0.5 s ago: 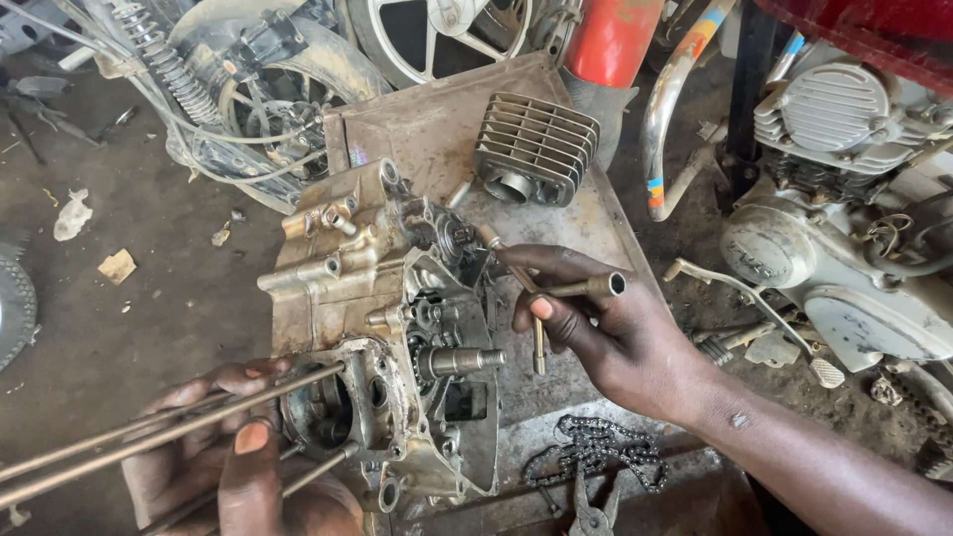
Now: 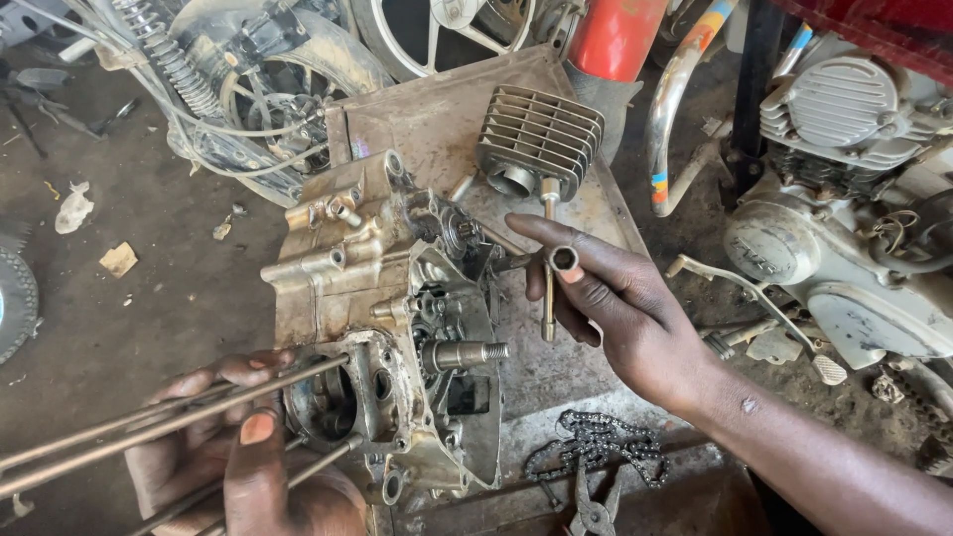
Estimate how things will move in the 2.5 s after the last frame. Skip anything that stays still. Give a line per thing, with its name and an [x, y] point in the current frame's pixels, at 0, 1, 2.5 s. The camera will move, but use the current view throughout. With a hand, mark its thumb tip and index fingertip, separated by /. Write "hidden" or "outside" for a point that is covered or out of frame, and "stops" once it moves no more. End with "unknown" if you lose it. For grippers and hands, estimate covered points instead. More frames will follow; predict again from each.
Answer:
metal three-way socket wrench: [551, 265] [535, 280] [537, 306]
right hand: [559, 264]/[511, 221] [530, 300]/[515, 277] [519, 315]/[502, 298]

